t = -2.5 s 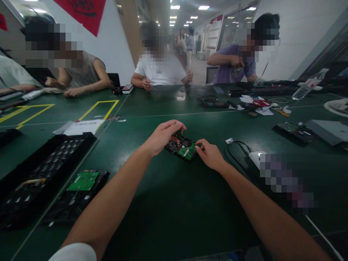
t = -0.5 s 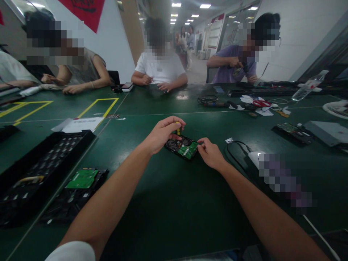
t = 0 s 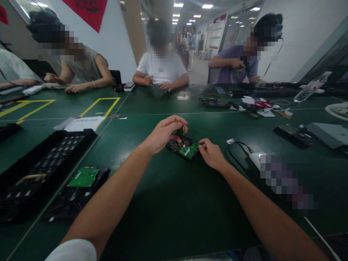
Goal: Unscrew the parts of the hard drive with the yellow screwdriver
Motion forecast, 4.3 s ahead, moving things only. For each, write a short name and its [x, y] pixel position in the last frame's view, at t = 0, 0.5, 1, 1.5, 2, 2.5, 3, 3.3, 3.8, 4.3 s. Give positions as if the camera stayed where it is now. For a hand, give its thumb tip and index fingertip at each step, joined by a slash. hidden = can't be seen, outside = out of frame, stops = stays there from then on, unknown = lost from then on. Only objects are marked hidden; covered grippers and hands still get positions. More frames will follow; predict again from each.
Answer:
right hand: [200, 146]/[198, 144] [200, 146]/[199, 144] [200, 146]/[198, 143] [199, 146]/[198, 144] [190, 158]/[196, 147] stops

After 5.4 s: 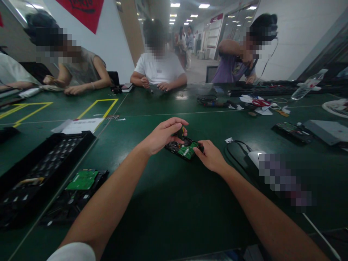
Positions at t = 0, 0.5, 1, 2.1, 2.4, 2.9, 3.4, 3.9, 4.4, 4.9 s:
right hand: [195, 147]/[197, 143] [196, 146]/[197, 142] [194, 148]/[197, 143] [194, 148]/[198, 145] [195, 148]/[198, 143] [210, 144]/[206, 136] [207, 142]/[205, 139] [207, 141]/[204, 140] [208, 140]/[207, 141] [209, 140]/[207, 141]

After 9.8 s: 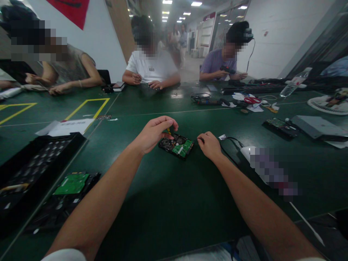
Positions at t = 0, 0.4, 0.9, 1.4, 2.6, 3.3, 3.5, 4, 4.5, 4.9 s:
right hand: [200, 139]/[198, 139] [200, 138]/[198, 139] [203, 139]/[201, 137] [205, 137]/[204, 139] [203, 139]/[203, 140] [203, 139]/[202, 140] [203, 139]/[202, 140] [203, 139]/[202, 140] [190, 143]/[192, 140] [188, 146]/[190, 140]

